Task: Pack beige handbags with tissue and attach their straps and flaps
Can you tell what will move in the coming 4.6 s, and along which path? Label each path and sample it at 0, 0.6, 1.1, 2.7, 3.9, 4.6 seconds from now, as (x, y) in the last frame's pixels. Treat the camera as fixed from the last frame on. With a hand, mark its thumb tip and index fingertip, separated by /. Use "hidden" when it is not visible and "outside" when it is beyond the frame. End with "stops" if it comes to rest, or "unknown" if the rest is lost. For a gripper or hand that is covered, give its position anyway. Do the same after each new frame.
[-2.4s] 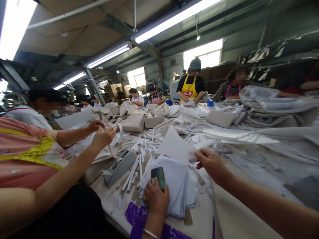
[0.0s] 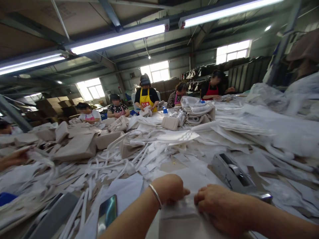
thin white tissue sheet: (189, 194) (195, 197) (190, 203) (183, 195) stops
beige handbag with flap: (192, 229) (192, 229) (192, 229) (192, 229) (198, 220) (184, 198)
narrow white foam strip: hidden hidden hidden (143, 150) (175, 178) (175, 178)
left hand: (192, 194)/(183, 200) (199, 219)/(199, 187) (191, 196)/(193, 195) unknown
right hand: (214, 220)/(205, 223) (182, 184)/(175, 181) (185, 197)/(179, 181) (140, 151)/(141, 150) (176, 158)/(176, 157) (161, 147)/(162, 146)

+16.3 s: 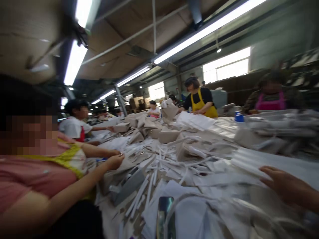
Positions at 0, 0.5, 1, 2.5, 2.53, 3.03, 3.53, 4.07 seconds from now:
white foam sheet: (274, 169) hidden hidden outside outside outside outside hidden

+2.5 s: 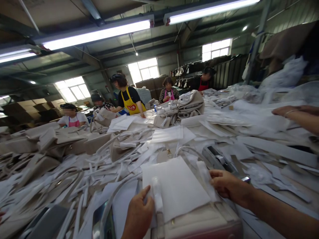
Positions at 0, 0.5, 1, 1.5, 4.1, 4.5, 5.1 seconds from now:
beige handbag with wrapped handles: (192, 209) (194, 209) (196, 208) (189, 208) (192, 238) outside (178, 228)
white foam sheet: (174, 187) (180, 188) (182, 188) (184, 196) (184, 216) (167, 235) (167, 235)
left hand: (151, 198)/(152, 187) (158, 195)/(158, 187) (163, 197)/(166, 196) (174, 181)/(178, 173) (111, 176)/(115, 178) (135, 163)/(139, 158) (134, 185)/(141, 184)
right hand: (212, 184)/(204, 179) (199, 184)/(201, 183) (205, 190)/(215, 193) (218, 207)/(225, 204) (192, 206)/(184, 190) (135, 188)/(143, 194) (150, 181)/(150, 198)

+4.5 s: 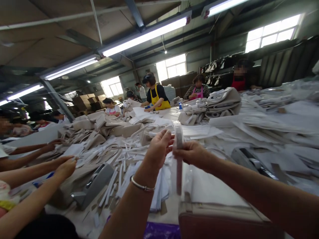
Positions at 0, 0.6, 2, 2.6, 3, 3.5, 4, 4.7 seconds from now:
beige handbag with wrapped handles: (217, 206) (204, 191) (194, 189) (202, 194) (201, 192) (202, 192) (202, 190) (203, 188)
left hand: (175, 137)/(175, 137) (171, 154)/(174, 157) (180, 173)/(179, 183) (187, 176)/(192, 177) (183, 169)/(181, 176) (182, 167)/(180, 173) (187, 173)/(185, 181) (191, 178)/(187, 180)
right hand: (173, 154)/(178, 161) (180, 157)/(179, 169) (184, 177)/(188, 184) (180, 173)/(189, 178) (184, 178)/(190, 183) (185, 176)/(183, 181) (182, 170)/(188, 174) (180, 167)/(186, 170)

